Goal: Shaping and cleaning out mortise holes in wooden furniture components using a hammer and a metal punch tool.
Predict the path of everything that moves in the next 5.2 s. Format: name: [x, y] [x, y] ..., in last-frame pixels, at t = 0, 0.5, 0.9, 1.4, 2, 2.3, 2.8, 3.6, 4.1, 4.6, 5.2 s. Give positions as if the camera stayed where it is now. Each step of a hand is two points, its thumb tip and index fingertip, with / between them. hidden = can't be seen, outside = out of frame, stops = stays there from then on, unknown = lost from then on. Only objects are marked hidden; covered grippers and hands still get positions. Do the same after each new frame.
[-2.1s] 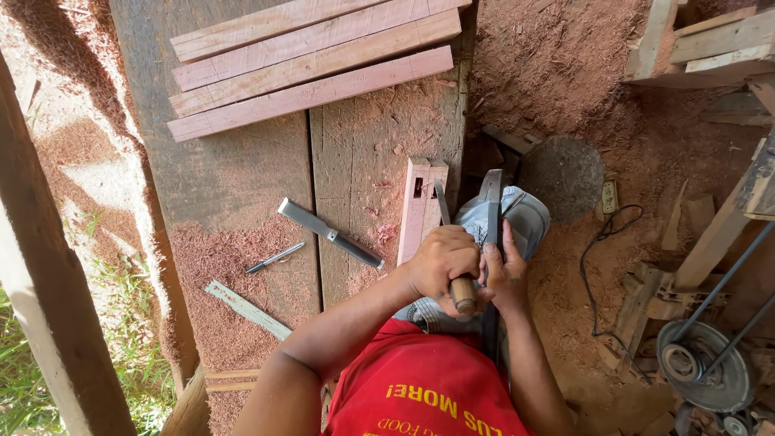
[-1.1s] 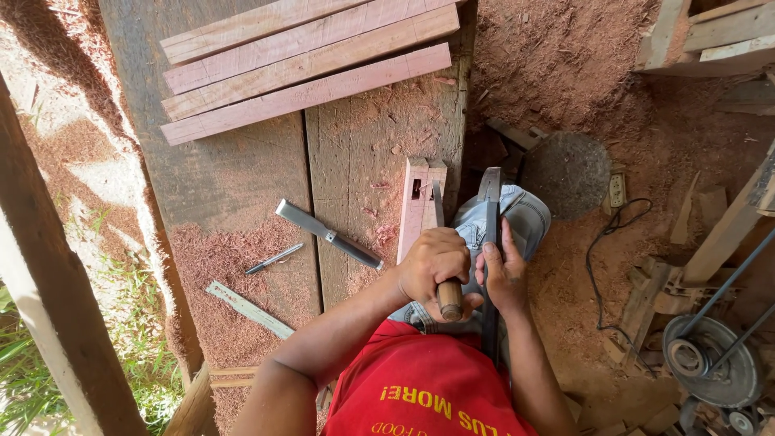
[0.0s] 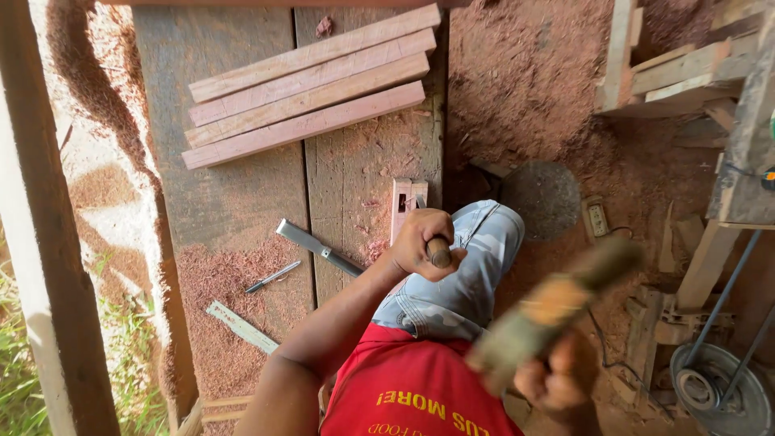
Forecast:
claw hammer: [551, 329] outside [594, 315] [517, 275] [483, 252] [484, 253] [487, 253] [550, 240] [554, 287] [500, 252] [474, 254]
narrow chisel with wooden handle: [430, 233] [437, 217] [440, 218] [436, 253] [406, 199] [407, 189] [395, 187] [417, 207] [429, 199] [428, 220] [427, 246]
left hand: [461, 256]/[442, 244] [461, 222]/[441, 218] [464, 228]/[443, 217] [460, 274]/[445, 262] [434, 194]/[411, 195] [430, 183]/[413, 186] [414, 181]/[397, 183] [445, 204]/[428, 204] [455, 196]/[435, 196] [464, 207]/[440, 194] [455, 245]/[436, 245]
right hand: [522, 338]/[536, 321] outside/[681, 413] [579, 348]/[578, 342] [509, 290]/[533, 259] [478, 248]/[493, 223] [478, 251]/[493, 225] [481, 252]/[496, 225] [537, 268]/[574, 233] [540, 339]/[573, 321] [494, 287]/[508, 255] [467, 261]/[482, 234]

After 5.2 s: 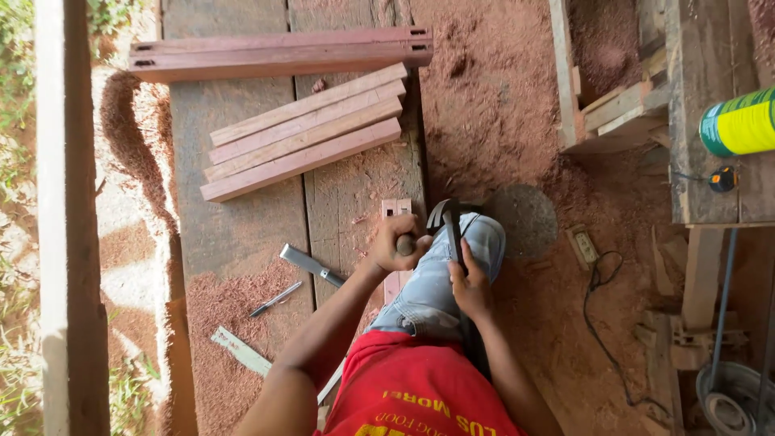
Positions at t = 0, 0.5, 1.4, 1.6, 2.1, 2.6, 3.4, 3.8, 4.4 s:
claw hammer: [458, 257] [462, 254] [461, 229] [458, 219] [645, 316] [652, 323] [485, 256] [476, 259] [476, 254]
narrow chisel with wooden handle: [406, 237] [420, 185] [430, 235] [430, 229] [424, 218] [429, 214] [419, 250] [409, 142] [347, 227]
left hand: [429, 234]/[414, 237] [446, 178]/[432, 189] [476, 272]/[462, 253] [478, 252]/[459, 240] [456, 214]/[436, 218] [456, 208]/[441, 211] [448, 278]/[431, 272] [421, 106]/[420, 118] [355, 245]/[375, 240]
right hand: [452, 263]/[463, 238] [455, 256]/[464, 234] [461, 259]/[472, 232] [463, 258]/[472, 243] [681, 304]/[676, 296] [676, 299]/[687, 319] [476, 258]/[491, 234] [469, 256]/[483, 234] [468, 248]/[482, 225]

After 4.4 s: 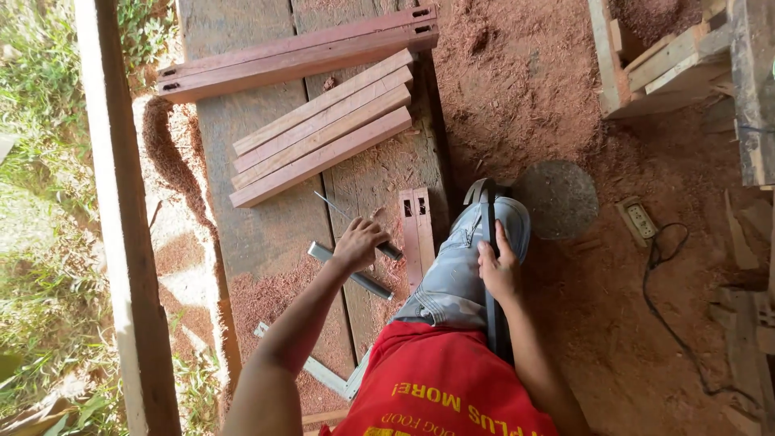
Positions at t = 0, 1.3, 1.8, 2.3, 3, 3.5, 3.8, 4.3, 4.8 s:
claw hammer: [490, 248] [490, 246] [492, 242] [494, 240] [494, 237] [496, 235] [495, 232] [499, 236] [555, 228]
narrow chisel with wooden handle: [361, 228] [345, 209] stops
wide chisel with black handle: [351, 271] [379, 190] [423, 202] [429, 199] [430, 201] [428, 200] [425, 191] [419, 195] [420, 201]
left hand: [370, 245]/[389, 239] [406, 173]/[397, 167] [452, 209]/[439, 207] [465, 202]/[446, 203] [465, 207]/[443, 206] [464, 206]/[441, 205] [459, 194]/[441, 196] [451, 199]/[433, 199] [452, 205]/[434, 205]
right hand: [481, 243]/[496, 219] [480, 241]/[495, 219] [482, 239]/[499, 216] [483, 239]/[499, 217] [484, 238]/[500, 215] [485, 236]/[502, 212] [484, 236]/[499, 212] [487, 239]/[502, 212] [536, 257]/[569, 232]

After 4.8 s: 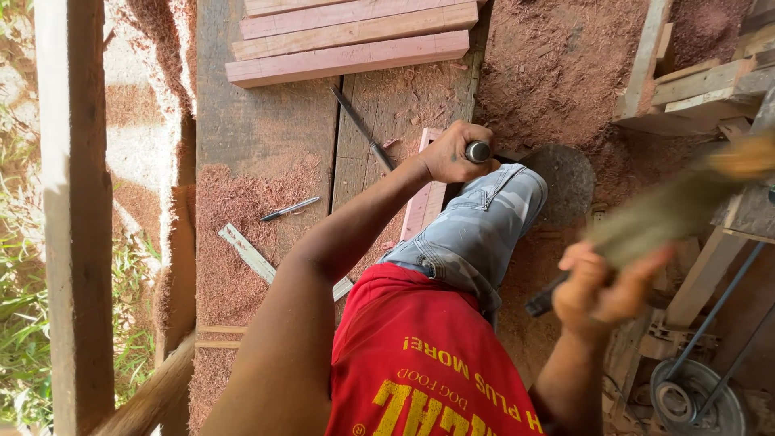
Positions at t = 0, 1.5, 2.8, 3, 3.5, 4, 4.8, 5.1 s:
claw hammer: [642, 230] [523, 238] [490, 210] [622, 265] [519, 218] [548, 280] [538, 272] [542, 273]
wide chisel with black handle: [470, 153] [453, 187] [455, 164] [455, 160] [466, 154] [507, 60] [441, 151] [441, 161]
left hand: [494, 168]/[475, 162] [476, 219]/[466, 205] [481, 176]/[471, 157] [477, 170]/[462, 169] [484, 162]/[466, 160] [512, 76]/[531, 19] [470, 154]/[454, 151] [468, 164]/[453, 158]
right hand: [600, 253]/[664, 240] [510, 264]/[539, 238] [490, 246]/[505, 214] [554, 278]/[562, 268] [508, 243]/[533, 217] [530, 295]/[564, 274] [522, 292]/[552, 271] [525, 293]/[558, 272]

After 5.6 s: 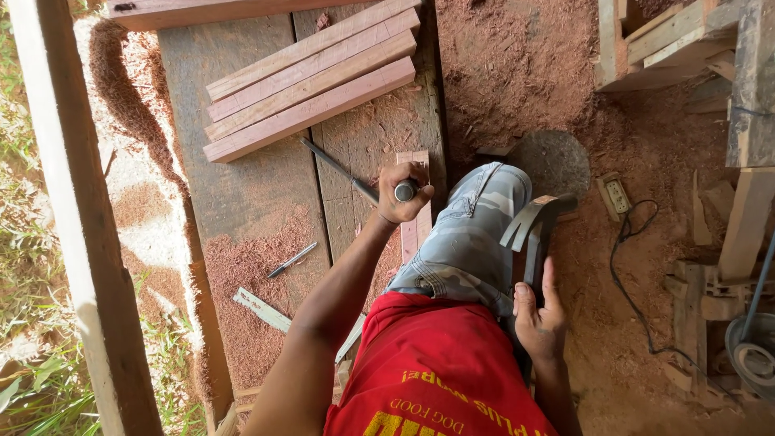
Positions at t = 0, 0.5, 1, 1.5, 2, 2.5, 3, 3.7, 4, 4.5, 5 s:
claw hammer: [533, 260] [530, 263] [524, 253] [508, 234] [488, 216] [496, 217] [502, 240] [518, 257] [518, 256] [514, 235] [452, 202]
wide chisel with black handle: [407, 190] [404, 176] [403, 154] [407, 155] [413, 166] [414, 168] [387, 144] [396, 147] [402, 140] [404, 158] [413, 160]
left hand: [432, 188]/[418, 186] [429, 177]/[418, 173] [425, 156]/[416, 154] [428, 155]/[419, 155] [434, 164]/[423, 165] [436, 163]/[424, 165] [402, 135]/[398, 138] [419, 148]/[410, 149] [425, 141]/[415, 144] [426, 158]/[415, 158] [438, 169]/[421, 164]
right hand: [520, 286]/[547, 258] [518, 286]/[544, 257] [514, 278]/[539, 249] [499, 261]/[521, 227] [482, 250]/[505, 216] [481, 257]/[512, 229] [495, 263]/[515, 230] [509, 282]/[533, 251] [510, 282]/[532, 252] [503, 263]/[528, 226] [457, 241]/[464, 204]

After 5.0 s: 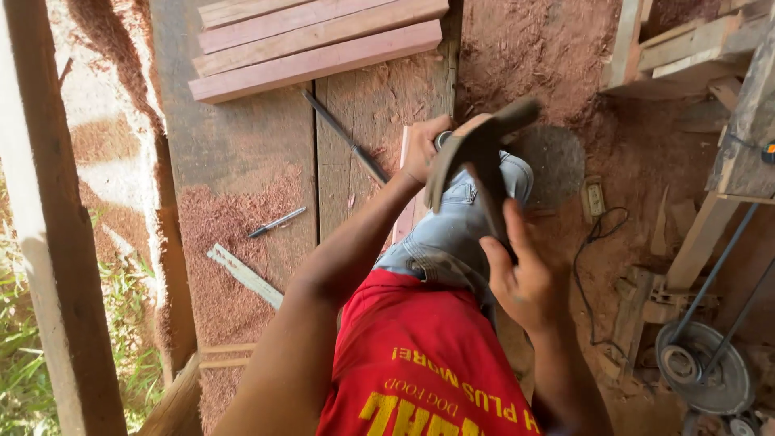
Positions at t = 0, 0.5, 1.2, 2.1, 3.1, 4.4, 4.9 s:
claw hammer: [493, 196] [494, 222] [527, 244] [489, 215] [548, 249] [480, 215] [485, 204]
wide chisel with black handle: [441, 142] [431, 158] [425, 146] hidden [416, 158] [443, 159] [443, 158]
left hand: [466, 156]/[448, 148] [457, 167]/[446, 162] [450, 152]/[441, 149] [473, 151]/[451, 151] [453, 157]/[434, 154] [465, 169]/[447, 161] [464, 167]/[454, 157]
right hand: [489, 238]/[508, 201] [489, 251]/[507, 220] [515, 274]/[544, 243] [486, 252]/[499, 225] [534, 272]/[563, 242] [481, 253]/[501, 220] [479, 237]/[498, 207]

